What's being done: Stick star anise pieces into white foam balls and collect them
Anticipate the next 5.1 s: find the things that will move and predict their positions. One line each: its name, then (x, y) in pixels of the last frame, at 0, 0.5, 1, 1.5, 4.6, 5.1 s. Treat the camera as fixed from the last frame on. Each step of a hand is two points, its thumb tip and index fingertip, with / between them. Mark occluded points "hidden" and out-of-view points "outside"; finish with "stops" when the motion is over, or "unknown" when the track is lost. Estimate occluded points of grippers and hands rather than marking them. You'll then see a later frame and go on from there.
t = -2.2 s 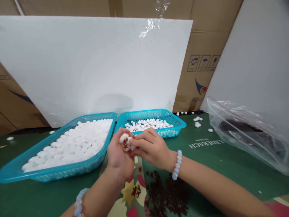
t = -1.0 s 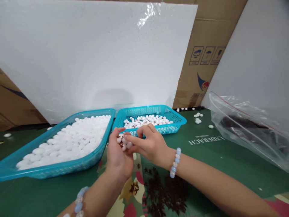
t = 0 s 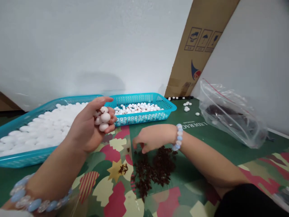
handful of white foam balls: (103, 119) (102, 125) (105, 125) (100, 117) hidden hidden
brown star anise piece: (128, 149) (124, 147) (115, 112) (113, 109) hidden (110, 135)
left hand: (107, 104)/(111, 101) (109, 119)/(112, 114) (116, 107)/(113, 112) (114, 110)/(113, 106) unknown
right hand: (143, 150)/(136, 150) (129, 149)/(127, 151) (116, 112)/(116, 114) (113, 110)/(115, 112) unknown

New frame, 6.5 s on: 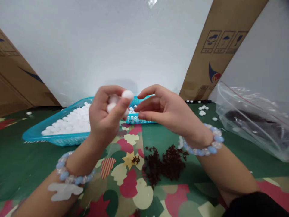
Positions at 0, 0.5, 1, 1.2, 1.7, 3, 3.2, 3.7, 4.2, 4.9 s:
handful of white foam balls: (115, 105) (107, 104) (111, 104) (112, 106) (112, 106) (115, 107) (115, 107) (118, 110) (121, 113) (123, 112)
white foam ball: (128, 96) (107, 85) (120, 98) (122, 100) (124, 104) (128, 106) (129, 106) (131, 108) (131, 108) (134, 110)
left hand: (126, 98)/(125, 95) (106, 84)/(103, 86) (120, 99)/(118, 97) (123, 104)/(121, 100) (125, 108)/(123, 100) (127, 111)/(127, 102) (129, 110)/(129, 103) (130, 113)/(130, 106) (133, 112)/(132, 106) (136, 113)/(134, 108)
right hand: (139, 115)/(136, 103) outside (143, 180)/(141, 192) (150, 152)/(148, 158) (145, 110)/(138, 111) (136, 113)/(140, 92) (135, 112)/(141, 92) (136, 114)/(143, 96) (140, 112)/(147, 99) (143, 110)/(147, 103)

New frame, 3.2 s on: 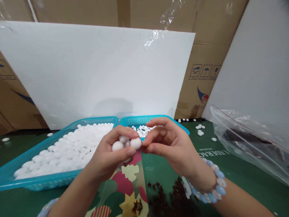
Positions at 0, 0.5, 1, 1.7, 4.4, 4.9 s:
handful of white foam balls: (121, 145) (123, 148) (127, 152) (130, 151) (115, 110) (31, 125)
white foam ball: (136, 143) (138, 145) (138, 144) (142, 147) hidden hidden
left hand: (136, 148)/(136, 139) (136, 151)/(137, 142) (140, 148)/(139, 142) (144, 150)/(142, 146) (114, 98)/(116, 101) (41, 109)/(44, 112)
right hand: (143, 150)/(149, 127) (144, 151)/(151, 131) (147, 147)/(156, 136) (150, 145)/(157, 141) unknown

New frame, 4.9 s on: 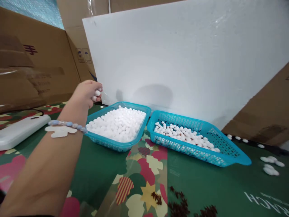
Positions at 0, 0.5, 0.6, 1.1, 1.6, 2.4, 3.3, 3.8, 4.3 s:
handful of white foam balls: (96, 94) (57, 92) (59, 91) (75, 94) (127, 110) (146, 110) (153, 118) (166, 134) (172, 142)
white foam ball: hidden hidden hidden hidden (138, 99) (158, 111) (161, 107) (181, 137) (189, 149)
brown star anise piece: hidden hidden hidden hidden hidden hidden hidden (198, 162) (205, 156)
left hand: (102, 84)/(104, 86) (59, 83)/(53, 79) (64, 83)/(55, 78) (89, 88)/(82, 82) (138, 96)/(138, 102) (157, 113)/(153, 107) (157, 107)/(158, 107) (183, 138)/(179, 133) (190, 148)/(185, 144)

